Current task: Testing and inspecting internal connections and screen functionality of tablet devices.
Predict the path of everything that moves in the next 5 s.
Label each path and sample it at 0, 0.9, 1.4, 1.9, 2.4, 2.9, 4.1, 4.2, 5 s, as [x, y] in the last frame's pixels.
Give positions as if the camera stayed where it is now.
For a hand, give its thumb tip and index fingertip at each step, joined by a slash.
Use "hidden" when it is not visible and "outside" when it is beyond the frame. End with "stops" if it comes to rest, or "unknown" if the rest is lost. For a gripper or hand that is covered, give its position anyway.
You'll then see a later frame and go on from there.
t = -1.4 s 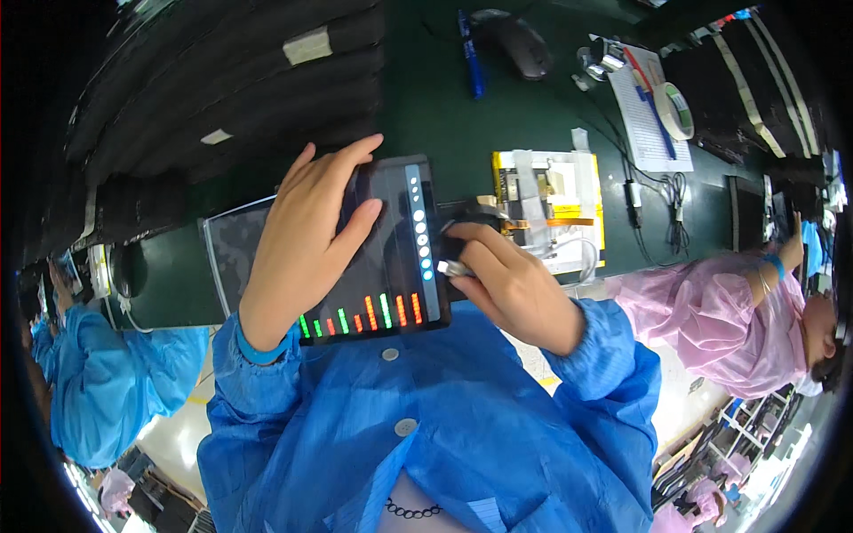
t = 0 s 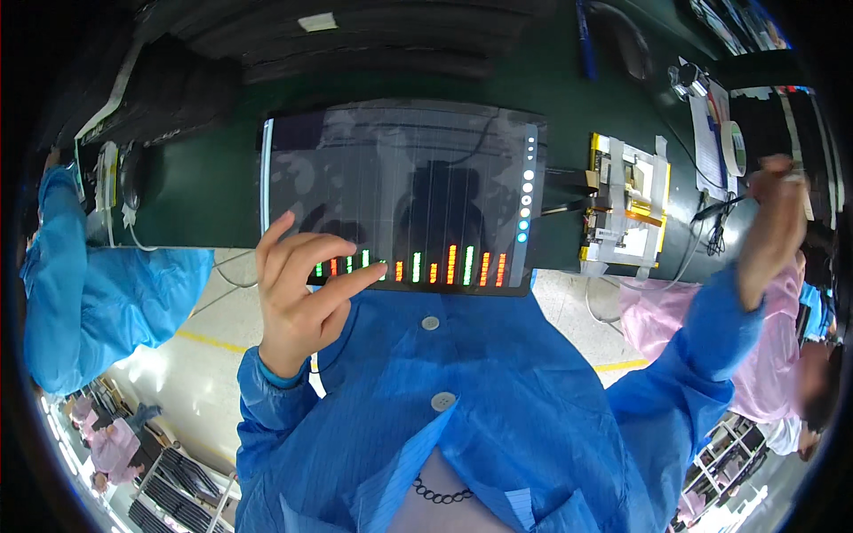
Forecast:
black computer mouse: [626, 44] [626, 44] [626, 44] [629, 39] [633, 37] [647, 51] stops
black cable with silver USB adapter: [713, 209] [552, 221] [544, 236] [556, 231] [556, 231] [556, 231] [548, 257] [553, 254] [530, 245]
left hand: [339, 281]/[372, 271] [264, 235]/[238, 171] [275, 234]/[249, 156] [262, 225]/[234, 152] [242, 228]/[206, 160] [467, 236]/[431, 99] [509, 261]/[526, 136] [509, 265]/[533, 138] [258, 168]/[245, 100]
right hand: [782, 183]/[765, 161] [555, 246]/[567, 236] [546, 257]/[553, 237] [643, 65]/[642, 32] [630, 58]/[635, 21] [651, 139]/[660, 115] [557, 272]/[568, 258] [560, 274]/[573, 260] [540, 262]/[555, 254]

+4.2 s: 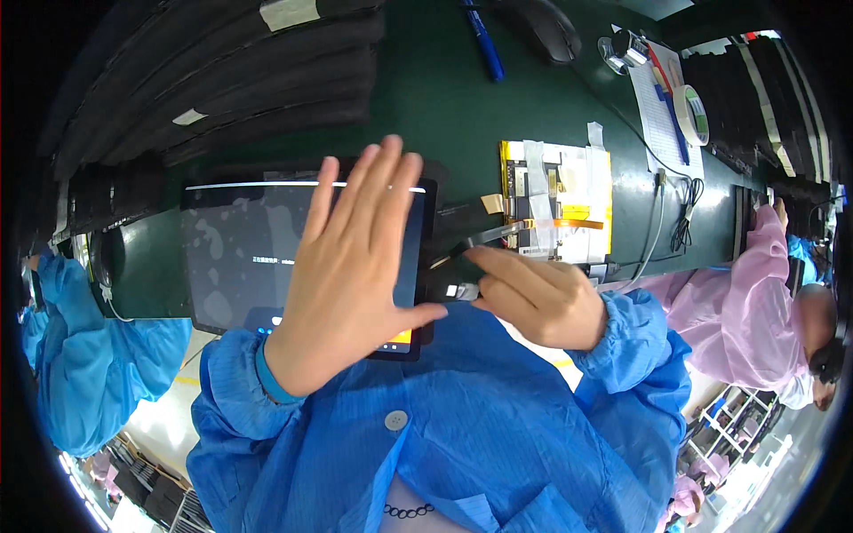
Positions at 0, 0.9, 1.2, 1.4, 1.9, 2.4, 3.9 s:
tablet screen assembly: [293, 260] [310, 255] [310, 255] [308, 255] [314, 252] [314, 252] [297, 260]
black cable with silver USB adapter: [462, 290] [447, 278] [446, 274] [441, 274] [457, 269] [457, 269] [443, 279]
left hand: [430, 301]/[420, 172] [185, 257]/[166, 191] [200, 270]/[181, 185] [191, 273]/[180, 186] [160, 295]/[150, 229] [192, 303]/[190, 245] [432, 285]/[410, 167]
right hand: [487, 302]/[496, 286] [469, 289]/[481, 280] [468, 287]/[475, 274] [468, 289]/[467, 273] [540, 34]/outside [547, 33]/outside [479, 289]/[475, 281]

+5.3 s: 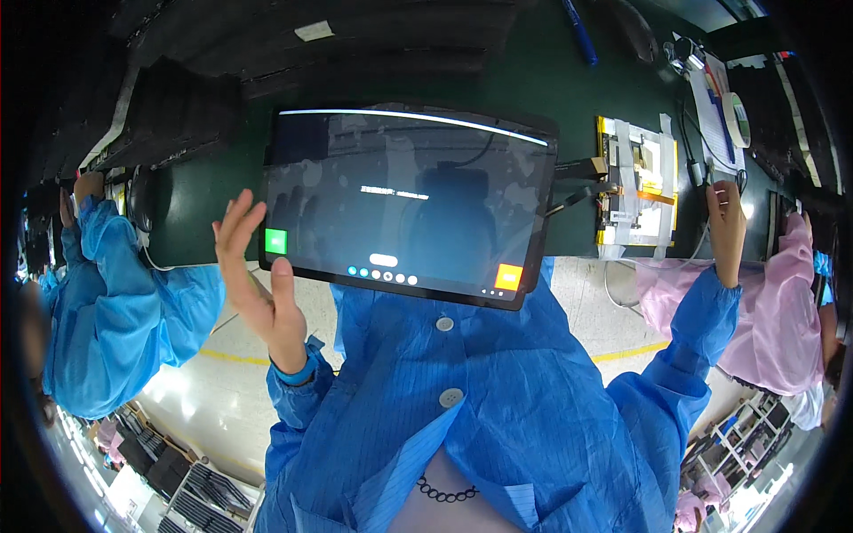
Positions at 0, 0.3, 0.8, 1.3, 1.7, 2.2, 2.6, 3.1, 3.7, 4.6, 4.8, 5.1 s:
tablet screen assembly: [407, 204] [407, 204] [407, 204] [395, 208] [402, 210] [410, 208] [384, 205] [393, 205] [422, 181] stops
white charging cable: hidden [740, 228] [631, 250] [540, 233] [539, 246] [542, 236] [541, 236] [541, 244] [739, 206] hidden hidden hidden
left hand: [281, 253]/[255, 206] [338, 299]/[349, 266] [394, 315]/[409, 283] [223, 207]/[229, 151] [261, 221]/[249, 154] [319, 217]/[269, 129] [513, 238]/[512, 118] [511, 242]/[511, 124] [506, 333]/[547, 243] [482, 292]/[497, 272] [492, 248]/[515, 207] [571, 192]/[600, 132]
right hand: [712, 190]/[715, 187] [754, 212]/[753, 207] [637, 249]/[638, 224] [556, 248]/[572, 240] [556, 255]/[569, 247] [554, 250]/[562, 239] [563, 247]/[562, 237] [565, 251]/[568, 239] [744, 205]/[740, 203] [652, 167]/[628, 166] [623, 156]/[599, 165] [604, 153]/[600, 165]

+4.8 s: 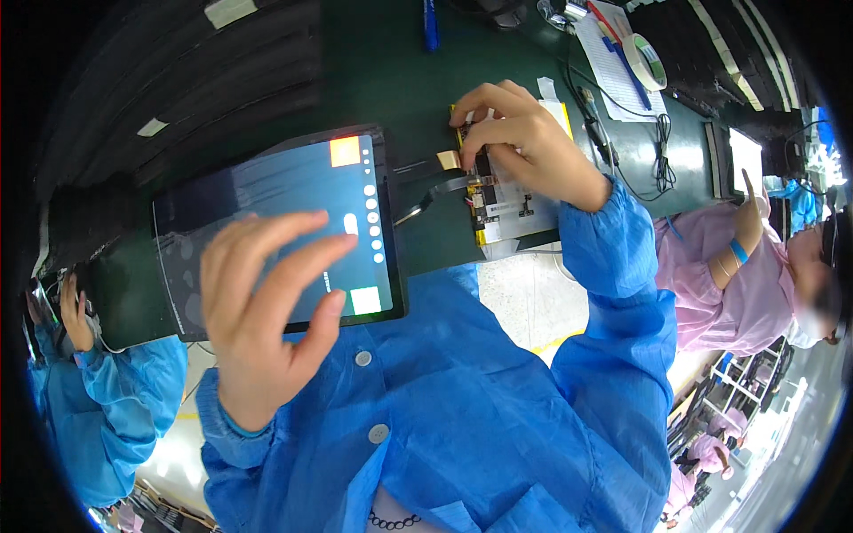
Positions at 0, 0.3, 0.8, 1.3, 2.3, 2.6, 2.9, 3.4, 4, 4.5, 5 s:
tablet screen assembly: [280, 227] [280, 227] [280, 227] [280, 227] [282, 238] [284, 232] [194, 239] [283, 232] [281, 229] [284, 249] [281, 244]
blue marker pen: [431, 25] [431, 25] [431, 25] [431, 25] [431, 25] [431, 25] [431, 25] [431, 25] outside [566, 119] [486, 346]
left hand: [329, 290]/[336, 244] [396, 208]/[412, 129] [468, 182]/[476, 172] [470, 179]/[474, 170] [334, 334]/[307, 230] [333, 327]/[306, 238] [151, 332]/[126, 302] [300, 197]/[318, 159] [187, 214]/[206, 159] [151, 286]/[144, 241] [168, 296]/[156, 245]
right hand: [500, 138]/[471, 156] [474, 142]/[471, 156] [514, 213]/[499, 188] [509, 218]/[489, 194] [419, 302]/[398, 249] [420, 322]/[417, 259] [472, 226]/[519, 134] [356, 268]/[299, 199] [436, 31]/[419, 19] [555, 145]/[528, 82] [420, 279]/[438, 291]

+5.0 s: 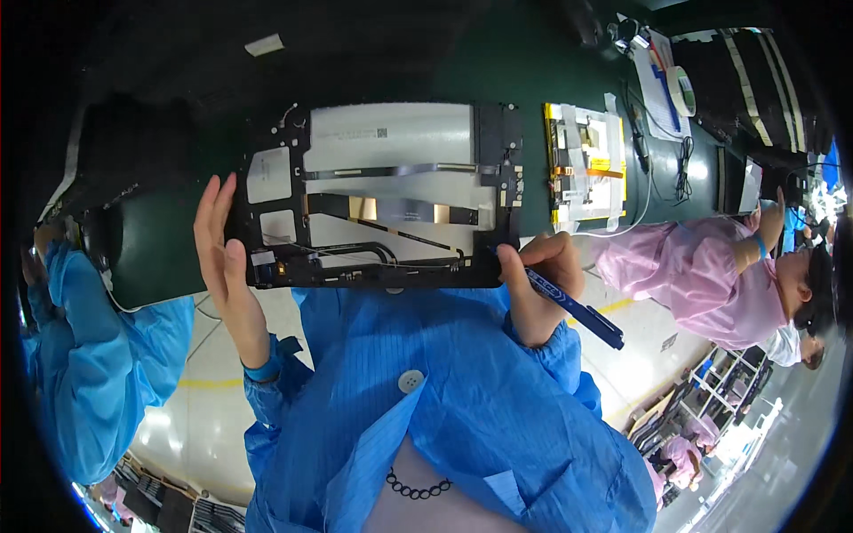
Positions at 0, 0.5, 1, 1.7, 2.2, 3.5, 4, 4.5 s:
tablet screen assembly: [380, 196] [381, 195] [386, 195] [430, 204] [702, 56] outside stops
blue marker pen: [566, 302] [570, 312] [552, 320] [581, 318] [802, 153] outside [548, 1] [548, 1]
left hand: [236, 240]/[217, 183] [238, 235]/[224, 181] [238, 236]/[217, 171] [256, 285]/[261, 167] [458, 234]/[425, 97] [402, 191]/[375, 111] unknown
right hand: [509, 243]/[522, 255] [503, 243]/[525, 267] [524, 283]/[537, 273] [566, 269]/[596, 262] [778, 108]/[786, 111] outside outside outside

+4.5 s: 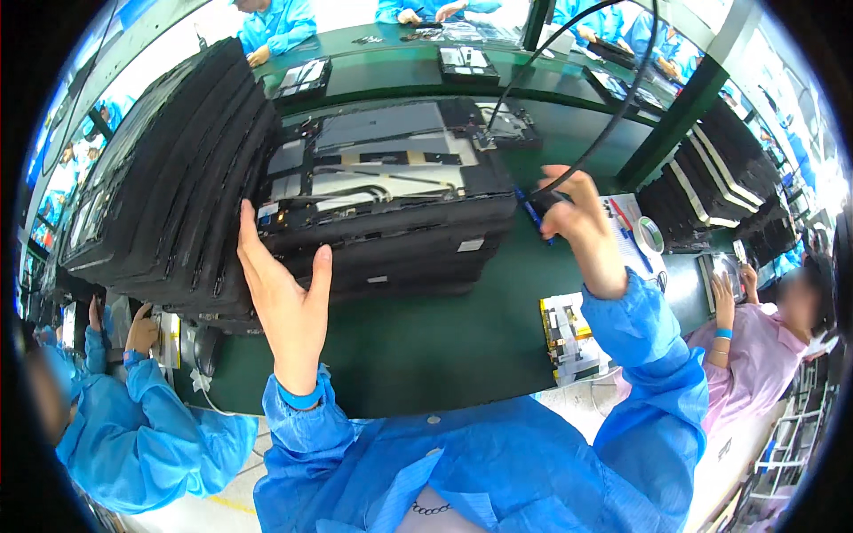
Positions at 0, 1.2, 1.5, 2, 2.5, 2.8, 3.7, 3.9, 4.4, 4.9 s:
tablet screen assembly: [380, 160] [380, 160] [380, 160] [380, 160] [380, 161] [416, 179] [429, 374] stops
black hose: [606, 131] outside outside hidden hidden hidden hidden hidden hidden hidden
right hand: [561, 195]/[550, 177] outside outside [538, 152]/[524, 146] [488, 131]/[472, 124] [582, 170]/[569, 134] [477, 385]/[464, 340] [477, 383]/[453, 349] [511, 369]/[514, 363] [534, 406]/[509, 388]

